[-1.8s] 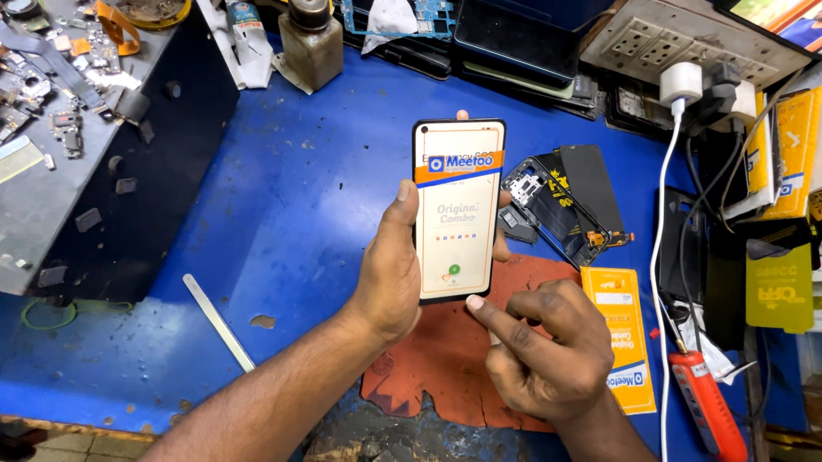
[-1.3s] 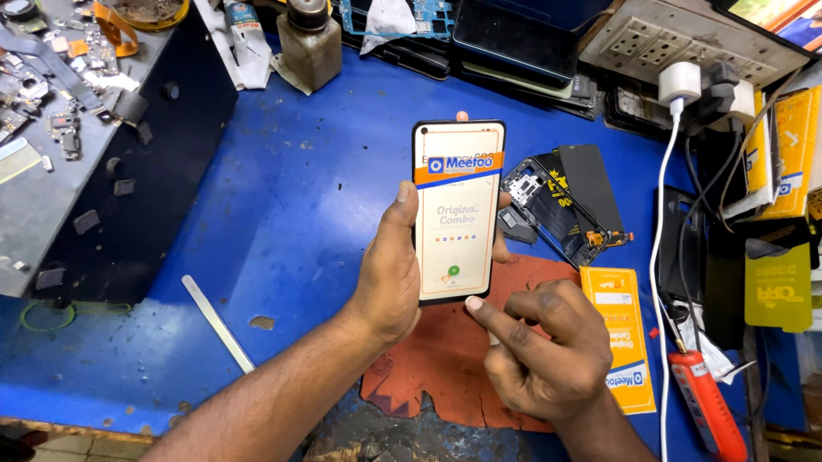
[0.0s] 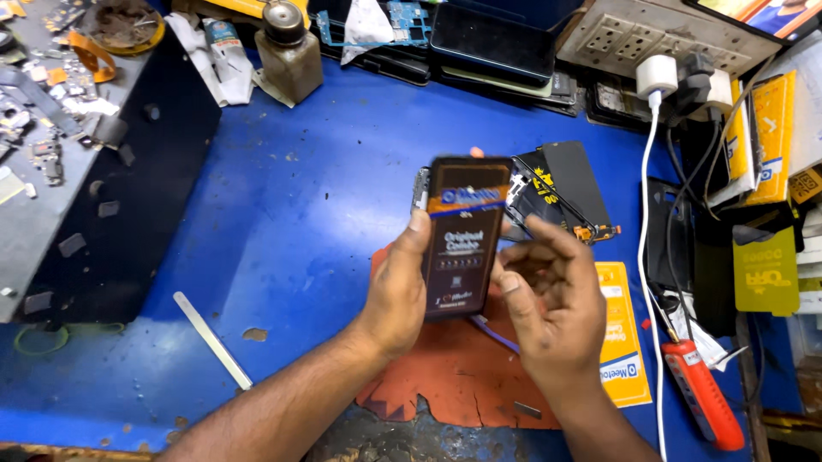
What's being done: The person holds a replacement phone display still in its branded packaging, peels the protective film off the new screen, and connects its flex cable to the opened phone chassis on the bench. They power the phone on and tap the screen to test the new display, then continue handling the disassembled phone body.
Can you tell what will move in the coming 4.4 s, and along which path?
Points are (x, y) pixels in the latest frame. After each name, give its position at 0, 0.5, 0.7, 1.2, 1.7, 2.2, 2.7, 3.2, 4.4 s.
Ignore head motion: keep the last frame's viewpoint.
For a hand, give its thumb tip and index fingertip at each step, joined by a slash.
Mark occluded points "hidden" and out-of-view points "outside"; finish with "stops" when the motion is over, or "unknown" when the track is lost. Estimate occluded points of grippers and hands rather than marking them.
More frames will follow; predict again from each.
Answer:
black smartphone with branded screen film and open back: (464, 239) (466, 236) (457, 240) (459, 242) (460, 244) (455, 241) (460, 240) (458, 244) (483, 217)
left hand: (414, 211)/(491, 226) (411, 204)/(494, 213) (437, 208)/(455, 192) (441, 210)/(452, 201) (442, 213)/(449, 200) (440, 210)/(448, 196) (436, 208)/(450, 182) (429, 209)/(445, 194) (500, 280)/(496, 240)
right hand: (507, 277)/(530, 229) (472, 288)/(467, 262) (470, 292)/(469, 278) (476, 290)/(472, 275) (477, 291)/(471, 274) (485, 291)/(477, 270) (498, 293)/(498, 268) (497, 298)/(509, 271) (525, 257)/(514, 232)

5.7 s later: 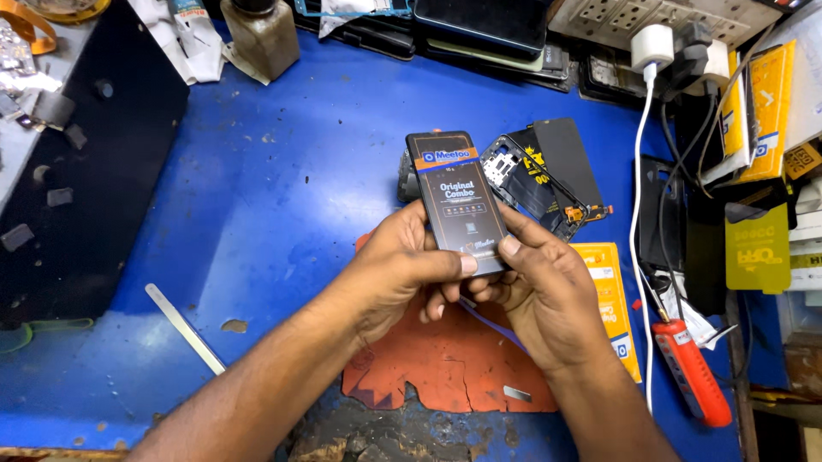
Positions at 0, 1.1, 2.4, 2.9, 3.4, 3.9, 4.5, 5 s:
black smartphone with branded screen film and open back: (459, 204) (470, 186) (489, 188) (430, 215) (421, 213) (421, 216) (432, 224) (457, 259)
left hand: (471, 259)/(478, 226) (472, 257)/(475, 208) (479, 260)/(487, 216) (463, 234)/(457, 169) (448, 229)/(462, 158) (450, 241)/(470, 164) (459, 255)/(482, 178) (473, 283)/(489, 262)
right hand: (509, 240)/(482, 206) (488, 259)/(497, 195) (502, 255)/(511, 226) (461, 278)/(469, 244) (544, 242)/(548, 225) (523, 249)/(512, 231) (521, 255)/(515, 238) (481, 277)/(482, 224)

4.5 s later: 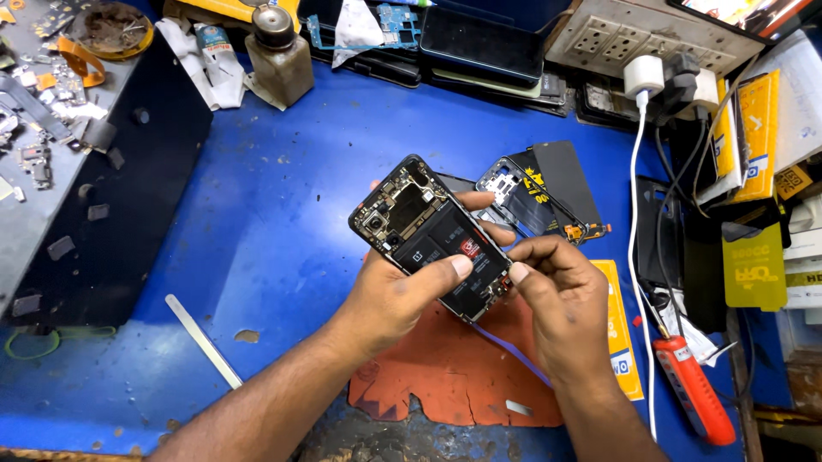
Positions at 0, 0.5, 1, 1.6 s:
black smartphone with branded screen film and open back: (434, 239) (458, 273) (459, 275) (449, 266)
left hand: (459, 268)/(481, 197) (473, 296)/(489, 276) (471, 295)/(488, 267) (465, 288)/(492, 222)
right hand: (519, 269)/(513, 253) (481, 289)/(481, 240) (483, 291)/(479, 242) (524, 269)/(531, 256)

